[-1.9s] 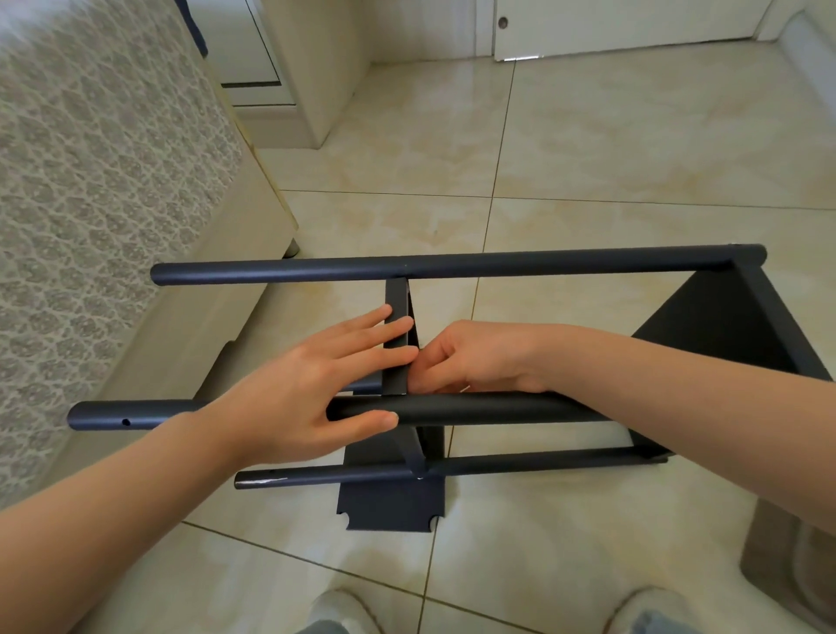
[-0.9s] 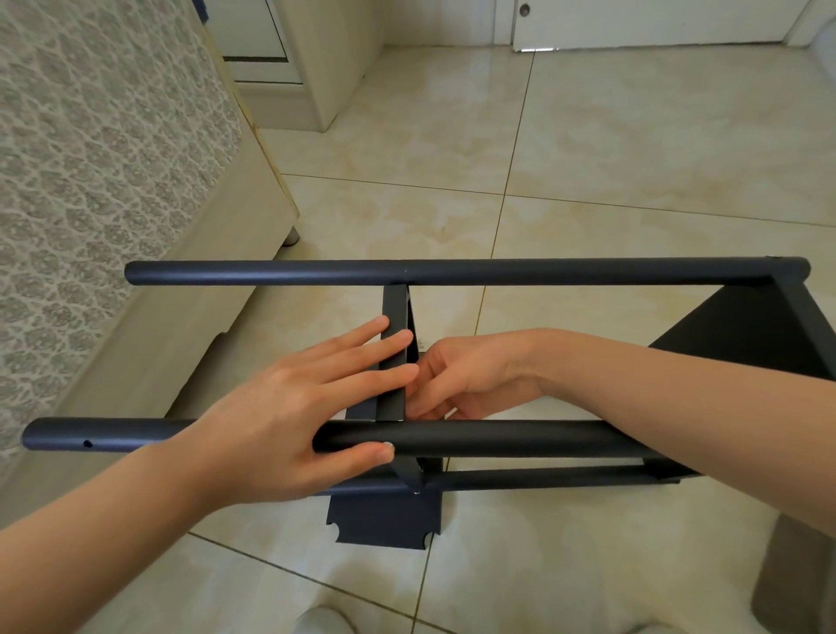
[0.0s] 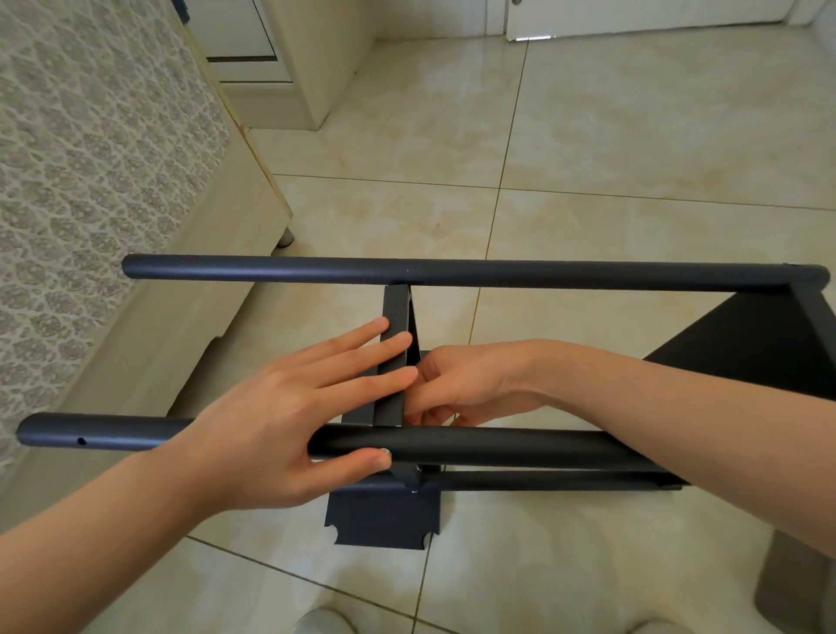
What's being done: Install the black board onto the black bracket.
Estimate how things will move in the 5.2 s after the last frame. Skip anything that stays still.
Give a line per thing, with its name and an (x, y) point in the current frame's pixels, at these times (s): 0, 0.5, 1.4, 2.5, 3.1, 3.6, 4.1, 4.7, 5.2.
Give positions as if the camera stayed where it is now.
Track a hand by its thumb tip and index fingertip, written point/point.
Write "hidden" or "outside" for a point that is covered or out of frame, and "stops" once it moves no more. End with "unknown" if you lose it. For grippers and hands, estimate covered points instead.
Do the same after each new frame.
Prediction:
left hand: (390, 449)/(411, 370) (388, 462)/(409, 376) (388, 473)/(410, 388) (389, 467)/(411, 382) stops
right hand: (395, 416)/(391, 433) (396, 428)/(396, 445) (392, 438)/(404, 455) (398, 436)/(398, 447) (395, 421)/(407, 442) (400, 434)/(410, 440) (393, 419)/(408, 449) (402, 432)/(415, 431) (400, 436)/(389, 447)

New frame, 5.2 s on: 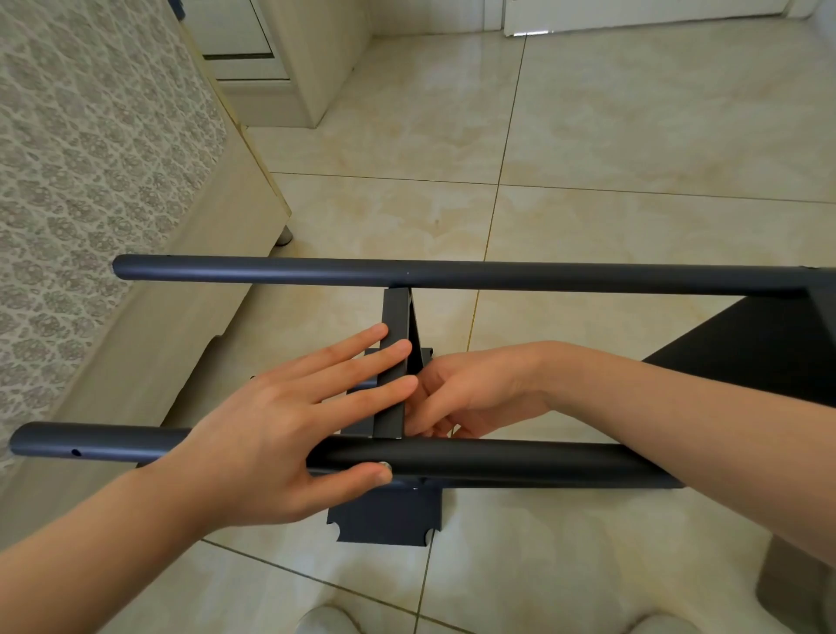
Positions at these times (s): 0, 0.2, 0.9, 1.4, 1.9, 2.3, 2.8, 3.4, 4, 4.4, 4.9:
black four-legged shelf rack: (395, 405) (395, 406) (394, 403) (395, 404) (399, 393) (401, 395) (400, 409) (393, 421) (395, 413) (394, 376) (443, 239)
left hand: (392, 462)/(410, 379) (394, 460)/(410, 377) (391, 461)/(408, 376) (392, 459)/(410, 375) (391, 442)/(409, 364) (393, 444)/(413, 361) (362, 435)/(378, 382) (284, 425)/(309, 427) (293, 404)/(298, 386) (288, 331)/(288, 322) (365, 85)/(347, 86)
right hand: (401, 433)/(390, 444) (400, 432)/(410, 444) (398, 426)/(391, 435) (397, 426)/(396, 441) (402, 419)/(388, 434) (414, 403)/(408, 430) (447, 428)/(431, 416) (456, 439)/(449, 421) (466, 422)/(467, 408) (479, 384)/(482, 369) (532, 292)/(532, 264)

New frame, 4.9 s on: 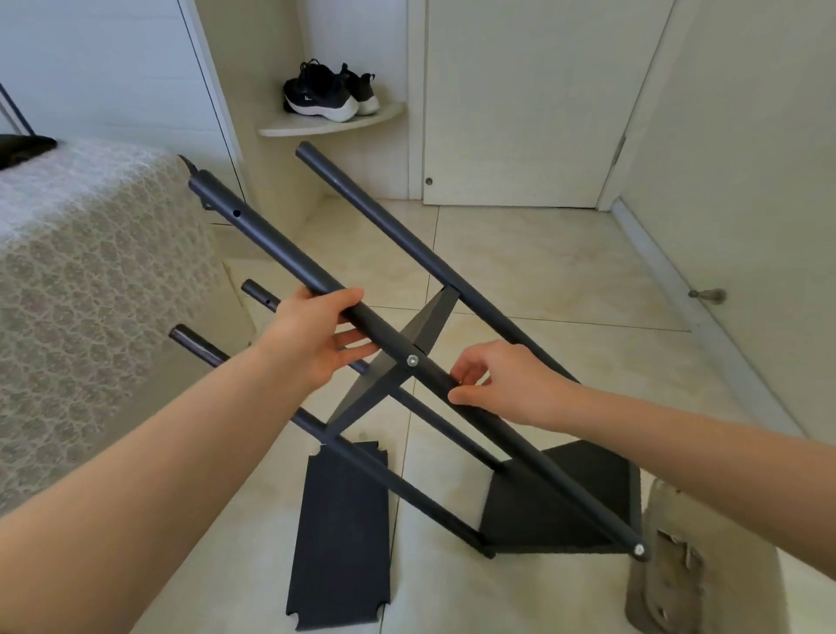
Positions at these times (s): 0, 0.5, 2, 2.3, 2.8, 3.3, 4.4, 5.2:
black four-legged shelf rack: (398, 362) (445, 342) (533, 388) (521, 396) (514, 411) (509, 415) (504, 405) (500, 382)
left hand: (363, 295)/(350, 288) (421, 276)/(406, 258) (474, 367)/(484, 324) (458, 393)/(462, 352) (439, 423)/(448, 390) (440, 438)/(414, 478) (536, 481)/(550, 420) (567, 473)/(533, 416)
right hand: (443, 388)/(444, 374) (468, 395)/(473, 386) (620, 410)/(634, 370) (603, 426)/(608, 374) (592, 455)/(588, 390) (585, 455)/(586, 413) (581, 457)/(590, 420) (624, 435)/(622, 422)

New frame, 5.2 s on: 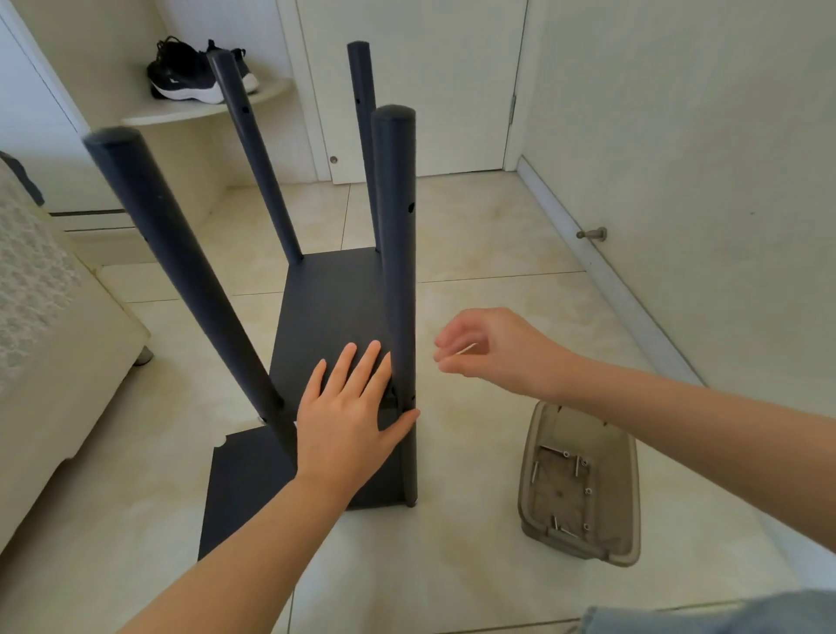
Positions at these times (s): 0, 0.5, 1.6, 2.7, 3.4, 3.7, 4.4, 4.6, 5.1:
long silver screw: hidden hidden hidden (435, 421) (431, 414) (430, 415) (424, 407) stops
left hand: (412, 406)/(383, 361) (412, 401)/(377, 367) (411, 403)/(381, 362) (416, 408)/(387, 356) (416, 412)/(385, 359) (417, 412)/(385, 359) (385, 417)/(384, 427) (392, 409)/(399, 441) (389, 391)/(397, 393)
right hand: (434, 357)/(435, 346) (543, 476)/(544, 475) (553, 512)/(556, 512) (437, 442)/(452, 430) (435, 433)/(448, 424) (432, 432)/(446, 424) (423, 422)/(437, 413) stops

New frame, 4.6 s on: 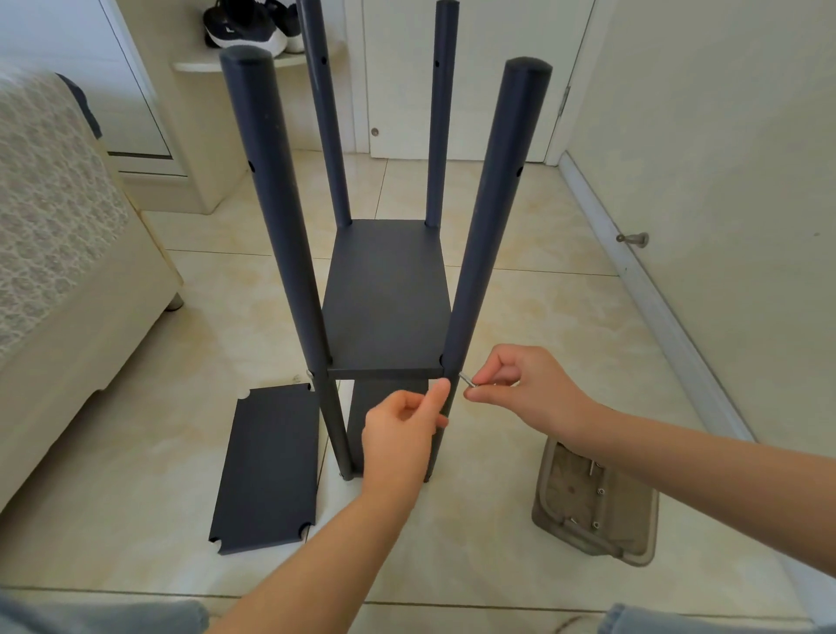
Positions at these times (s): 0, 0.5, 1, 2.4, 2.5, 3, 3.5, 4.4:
long silver screw: (468, 380) (471, 379) (467, 377) (449, 362) (450, 361) (448, 361) (447, 362) hidden
left hand: (438, 378)/(439, 411) (433, 361)/(439, 364) (432, 358)/(441, 370) (427, 355)/(447, 368) (429, 355)/(450, 371) (428, 355)/(440, 369) (430, 357)/(446, 365) (451, 402)/(427, 365)
right hand: (464, 393)/(478, 386) (466, 389)/(480, 385) (463, 385)/(473, 380) (449, 375)/(462, 349) (449, 377)/(462, 351) (447, 376)/(458, 349) (446, 378)/(454, 352) (447, 386)/(446, 321)

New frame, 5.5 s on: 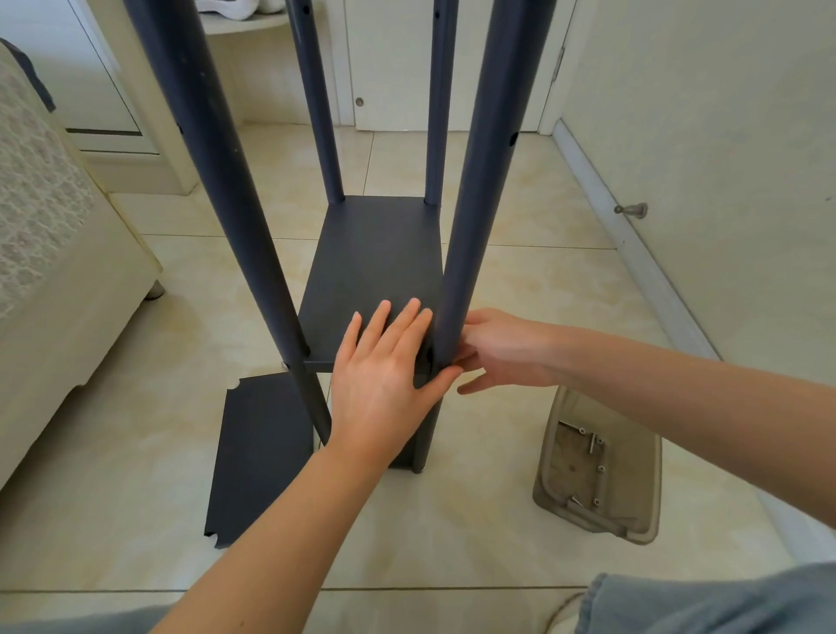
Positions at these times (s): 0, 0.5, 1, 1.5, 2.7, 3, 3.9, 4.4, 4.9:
black four-legged shelf rack: (374, 281) (371, 282) (372, 288) (383, 281) (383, 285) (375, 283) (304, 260) (258, 303) (241, 365)
left hand: (457, 365)/(423, 317) (448, 360)/(405, 317) (446, 354)/(405, 322) (446, 352)/(406, 329) (451, 356)/(422, 340) (454, 358)/(428, 342) (358, 281)/(338, 291) (267, 337)/(271, 340) (237, 413)/(255, 408)
right hand: (442, 340)/(431, 343) (459, 338)/(447, 351) (577, 435)/(583, 455) (603, 473)/(592, 470) (549, 423)/(551, 425) (512, 357)/(508, 367) (383, 305)/(379, 314) (342, 329)/(337, 330) (303, 372)/(301, 371)

